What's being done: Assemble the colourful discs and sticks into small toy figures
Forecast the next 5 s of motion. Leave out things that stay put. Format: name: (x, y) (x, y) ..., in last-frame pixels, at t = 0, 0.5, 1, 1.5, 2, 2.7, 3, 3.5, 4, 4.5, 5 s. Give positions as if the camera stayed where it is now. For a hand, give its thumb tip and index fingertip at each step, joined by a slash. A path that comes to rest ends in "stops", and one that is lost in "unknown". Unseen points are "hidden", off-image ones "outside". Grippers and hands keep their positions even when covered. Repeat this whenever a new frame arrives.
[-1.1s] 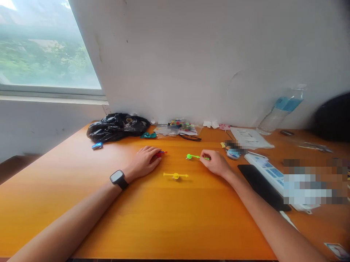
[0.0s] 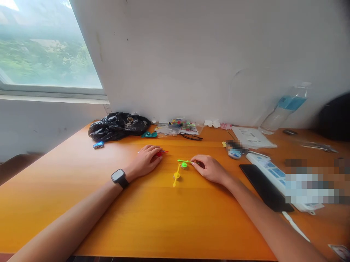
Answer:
yellow spinner arrow: (177, 175) (177, 175) (177, 175) (177, 175) (177, 175) (160, 166) hidden hidden hidden (158, 156) (158, 156)
green spinner arrow: (184, 164) (184, 165) (184, 165) (184, 164) (184, 165) (184, 164) (179, 172) (177, 174) stops
left hand: (162, 157)/(165, 151) (162, 158)/(165, 152) (161, 158)/(165, 150) (161, 156)/(164, 147) (178, 188)/(185, 183) (167, 164)/(171, 162) (172, 170)/(176, 167) (169, 169)/(171, 171) (169, 172)/(171, 174) (169, 175)/(178, 174) (171, 178)/(178, 178)
right hand: (193, 163)/(190, 165) (194, 163)/(191, 164) (194, 163)/(191, 164) (194, 164)/(190, 164) (193, 163)/(190, 160) (193, 164)/(190, 165) (188, 171)/(184, 173) (186, 170)/(181, 171) (186, 174)/(178, 173) (186, 175)/(178, 174) (185, 175)/(179, 177)

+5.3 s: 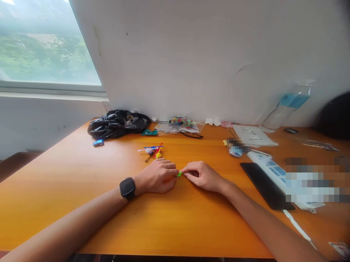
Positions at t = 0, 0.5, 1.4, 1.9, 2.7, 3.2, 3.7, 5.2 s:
left hand: (175, 179)/(177, 178) (170, 162)/(177, 157) (163, 154)/(160, 148) (161, 154)/(163, 149) (165, 158)/(167, 149) (166, 158)/(164, 151) (166, 159)/(163, 145) (163, 159)/(164, 145)
right hand: (185, 174)/(180, 176) (196, 152)/(187, 162) (196, 152)/(193, 162) (194, 153)/(192, 163) stops

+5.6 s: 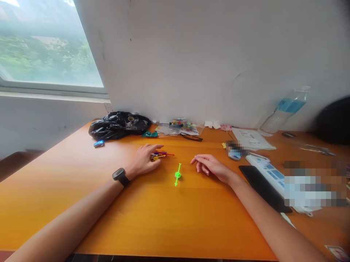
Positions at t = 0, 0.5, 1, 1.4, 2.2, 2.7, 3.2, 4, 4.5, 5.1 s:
yellow spinner arrow: (156, 159) (164, 167) (168, 175) (168, 175) (168, 174) (168, 177) (168, 173) stops
green spinner arrow: (178, 175) (171, 172) (174, 175) stops
black spinner arrow: (153, 156) (158, 163) (165, 172) stops
red spinner arrow: (164, 154) (173, 157) (181, 166) (182, 167) (184, 170) (183, 171) (181, 171) (183, 171) stops
left hand: (159, 158)/(163, 148) (169, 160)/(174, 157) (176, 180)/(182, 164) (172, 177)/(172, 164) (170, 165)/(169, 167) (173, 172)/(173, 163) (174, 177)/(176, 170) (176, 183)/(179, 167) (175, 181)/(176, 166) (172, 181)/(171, 163)
right hand: (195, 157)/(192, 165) (186, 181)/(175, 173) (183, 169)/(182, 160) (183, 171)/(180, 167) (183, 174)/(177, 166) (183, 172)/(175, 168) (184, 169)/(178, 168) (183, 169)/(179, 168) (183, 171)/(181, 169) (185, 169)/(183, 171)

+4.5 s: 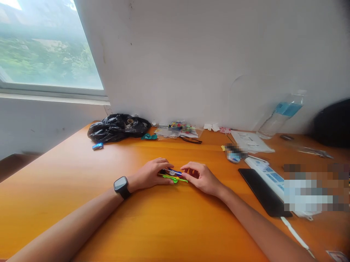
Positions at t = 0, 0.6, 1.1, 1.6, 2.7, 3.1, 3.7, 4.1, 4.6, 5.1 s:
clear plastic bag: (167, 132) (167, 132) (167, 132) (167, 132) (174, 126) (177, 124) (182, 130) stops
left hand: (174, 184)/(175, 169) (171, 184)/(171, 166) (155, 149)/(156, 155) (164, 139)/(166, 131) (166, 114)/(163, 117) (166, 117)/(167, 112) (182, 143)/(185, 117) (181, 142)/(183, 121) (179, 143)/(185, 123) (173, 145)/(180, 125)
right hand: (183, 174)/(180, 172) (184, 172)/(182, 174) (196, 159)/(195, 174) (207, 109)/(199, 123) (187, 124)/(186, 113) (187, 126)/(187, 115) (184, 128)/(183, 117) (182, 133)/(185, 117) (183, 139)/(186, 117) (188, 134)/(186, 122)

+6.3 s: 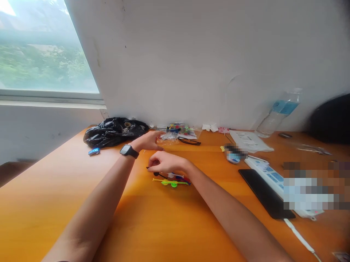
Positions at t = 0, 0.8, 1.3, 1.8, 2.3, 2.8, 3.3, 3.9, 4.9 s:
black spinner arrow: (156, 173) hidden hidden (175, 134) (164, 135) (183, 150) (194, 167) (184, 144) (188, 151)
clear plastic bag: (170, 136) (173, 136) (176, 134) (172, 134) (174, 131) (182, 139) (193, 149) (185, 136) (188, 142)
left hand: (162, 149)/(167, 134) (165, 149)/(167, 132) (168, 147)/(171, 129) (172, 143)/(175, 127) (172, 138)/(175, 120) (175, 146)/(180, 136) (185, 152)/(186, 148) (178, 140)/(179, 132) (182, 152)/(177, 144)
right hand: (149, 172)/(152, 172) (184, 131)/(183, 130) (185, 128)/(182, 125) (180, 134)/(176, 131) (177, 135)/(174, 131) (186, 123)/(183, 126) (186, 124)/(186, 126) (189, 131)/(188, 130) (192, 130)/(189, 128)

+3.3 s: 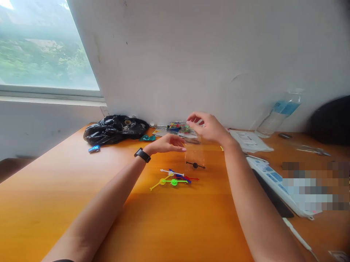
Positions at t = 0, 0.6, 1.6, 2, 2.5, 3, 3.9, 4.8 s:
yellow spinner arrow: (162, 181) (162, 181) (162, 181) (162, 181) (162, 181) (162, 181) (162, 181) (168, 140)
black spinner arrow: (195, 165) (185, 143) (188, 149) (191, 151) (194, 153) (192, 154) hidden hidden
clear plastic bag: (194, 148) (186, 135) (189, 141) (191, 136) (196, 144) (193, 145) (186, 139) hidden
left hand: (186, 150)/(187, 146) (180, 138)/(180, 131) (183, 151)/(178, 143) (209, 163)/(197, 162) (193, 144)/(196, 138) (191, 148)/(191, 139) (182, 139)/(181, 142) unknown
right hand: (188, 123)/(187, 124) (191, 130)/(189, 129) (193, 129)/(190, 127) (198, 130)/(194, 128) (194, 134)/(189, 132) (190, 133)/(190, 136) (177, 180)/(171, 181) (166, 148)/(163, 150)

